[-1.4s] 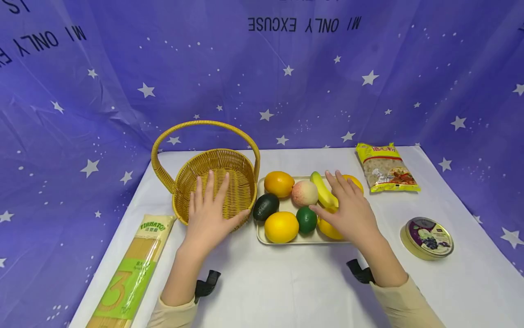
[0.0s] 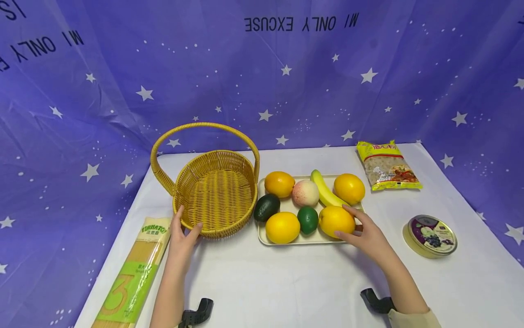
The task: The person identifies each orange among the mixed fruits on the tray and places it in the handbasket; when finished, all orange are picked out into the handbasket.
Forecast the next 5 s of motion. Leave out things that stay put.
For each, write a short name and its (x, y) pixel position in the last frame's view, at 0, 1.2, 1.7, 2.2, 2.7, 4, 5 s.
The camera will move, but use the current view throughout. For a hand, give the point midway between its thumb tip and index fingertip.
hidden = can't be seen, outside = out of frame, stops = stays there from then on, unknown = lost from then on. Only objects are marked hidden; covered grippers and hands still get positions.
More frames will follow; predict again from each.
orange: (336, 222) (312, 201) (260, 197) (227, 198) (217, 204) (213, 213) (214, 213)
right hand: (339, 220) (314, 201) (261, 195) (225, 196) (212, 200) (211, 209) (276, 167)

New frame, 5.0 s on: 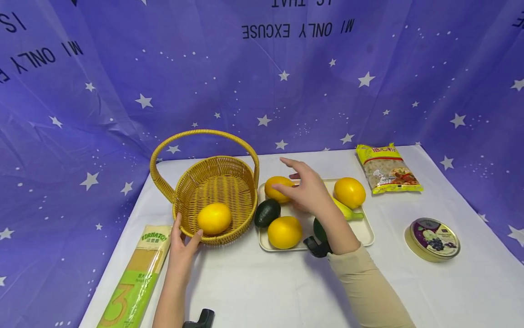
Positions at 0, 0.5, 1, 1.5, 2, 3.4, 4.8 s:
orange: (350, 192) (350, 192) (350, 192) (350, 192) (349, 192) (304, 179) (237, 190)
right hand: (275, 171) (337, 159) (360, 173) (353, 184) (352, 187) (306, 176) (235, 187)

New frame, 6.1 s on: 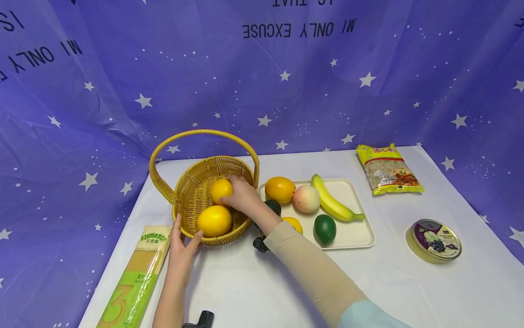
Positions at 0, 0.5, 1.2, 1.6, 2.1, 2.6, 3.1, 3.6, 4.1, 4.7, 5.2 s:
orange: (292, 226) (292, 226) (292, 226) (292, 226) (292, 226) (292, 226) (287, 230) (287, 232) (285, 221) (247, 200) (239, 202)
right hand: (221, 188) (218, 191) (224, 185) (237, 186) (287, 200) (286, 218) (279, 229) (279, 231) (278, 219) (240, 199) (232, 200)

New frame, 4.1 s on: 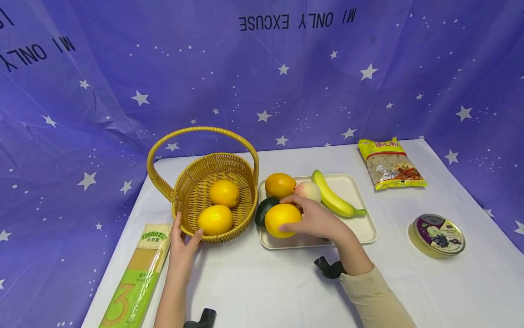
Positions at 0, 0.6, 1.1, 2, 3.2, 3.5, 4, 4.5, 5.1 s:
orange: (283, 220) (244, 199) (237, 201) (235, 199) (236, 206) stops
right hand: (278, 217) (239, 196) (231, 197) (230, 196) (229, 198) (234, 195) (247, 185) (275, 169) (281, 176)

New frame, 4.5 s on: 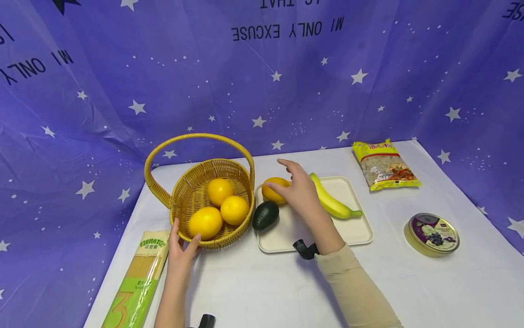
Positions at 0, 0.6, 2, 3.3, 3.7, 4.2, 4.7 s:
orange: (275, 190) (275, 190) (268, 190) (260, 184) (235, 189) (204, 187) (192, 188)
right hand: (270, 172) (276, 179) (267, 188) (262, 180) (236, 185) (203, 185) (191, 185)

